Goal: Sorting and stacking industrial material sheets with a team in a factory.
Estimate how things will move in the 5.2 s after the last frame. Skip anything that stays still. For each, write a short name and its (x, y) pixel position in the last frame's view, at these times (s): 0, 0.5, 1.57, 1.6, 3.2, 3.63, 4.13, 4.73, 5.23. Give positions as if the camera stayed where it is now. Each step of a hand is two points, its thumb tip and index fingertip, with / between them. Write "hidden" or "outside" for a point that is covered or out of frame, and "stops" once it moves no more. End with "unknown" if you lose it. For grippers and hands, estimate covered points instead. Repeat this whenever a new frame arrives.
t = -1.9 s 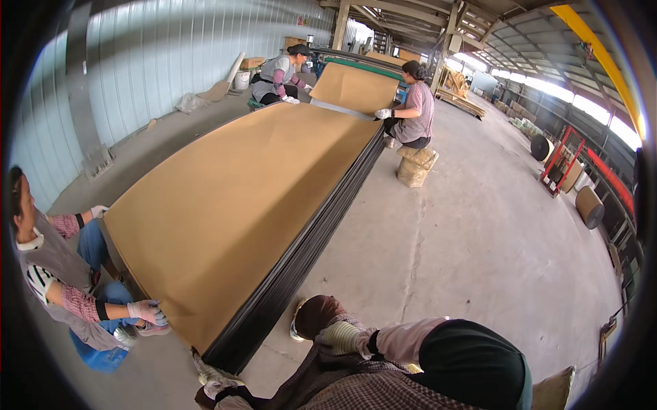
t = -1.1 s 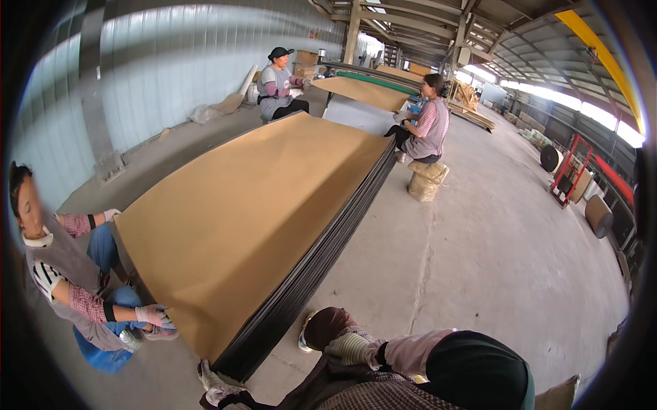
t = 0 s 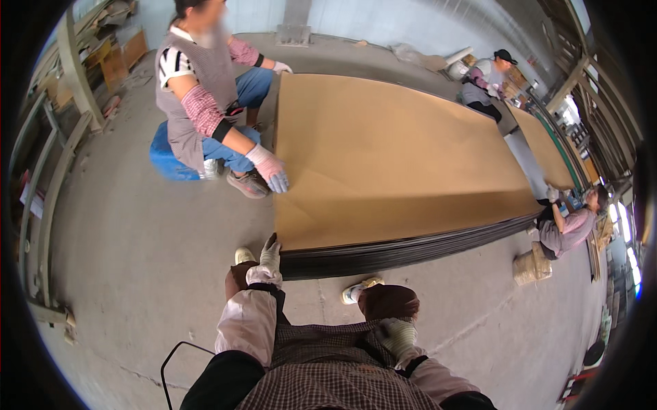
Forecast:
large brown sheet: (400, 159) (448, 173) (448, 173) (448, 173) (448, 173) (448, 173) hidden hidden hidden
large brown sheet: (542, 149) (542, 149) (542, 149) (542, 149) (542, 149) (542, 149) (435, 162) (455, 162) (424, 155)
left hand: (290, 239)/(285, 230) (276, 235)/(274, 231) (251, 233)/(253, 233) (253, 237)/(254, 238) (307, 229)/(301, 216) (301, 232)/(296, 221) (300, 230)/(295, 219) (288, 234)/(280, 224) (301, 231)/(294, 221)

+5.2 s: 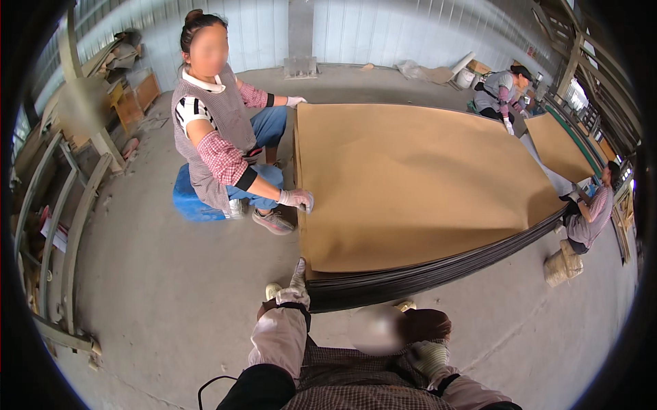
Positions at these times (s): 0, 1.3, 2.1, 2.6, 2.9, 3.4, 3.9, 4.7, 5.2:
large brown sheet: (416, 179) (416, 180) (411, 188) (412, 189) (411, 189) (409, 191) (404, 193) (385, 206) (385, 206)
left hand: (310, 268)/(302, 258) (312, 268)/(303, 259) (311, 272)/(314, 268) (309, 273)/(309, 269) (308, 272)/(307, 268) (306, 272)/(303, 269) (304, 267)/(299, 264) (302, 267)/(289, 260) (302, 271)/(288, 262)

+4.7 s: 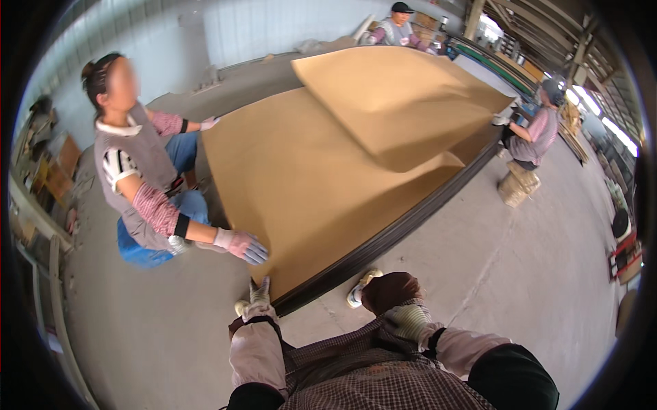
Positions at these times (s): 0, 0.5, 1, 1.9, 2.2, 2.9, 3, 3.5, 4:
large brown sheet: (400, 100) (400, 100) (328, 164) (343, 168) (351, 161) (344, 150) (345, 155) (326, 161) (338, 160)
left hand: (259, 275)/(245, 273) (260, 279)/(244, 275) (246, 285)/(242, 287) (242, 294)/(241, 299) (245, 286)/(246, 289) (259, 280)/(251, 268) (259, 278)/(250, 267) (275, 281)/(269, 270) (278, 279)/(275, 267)

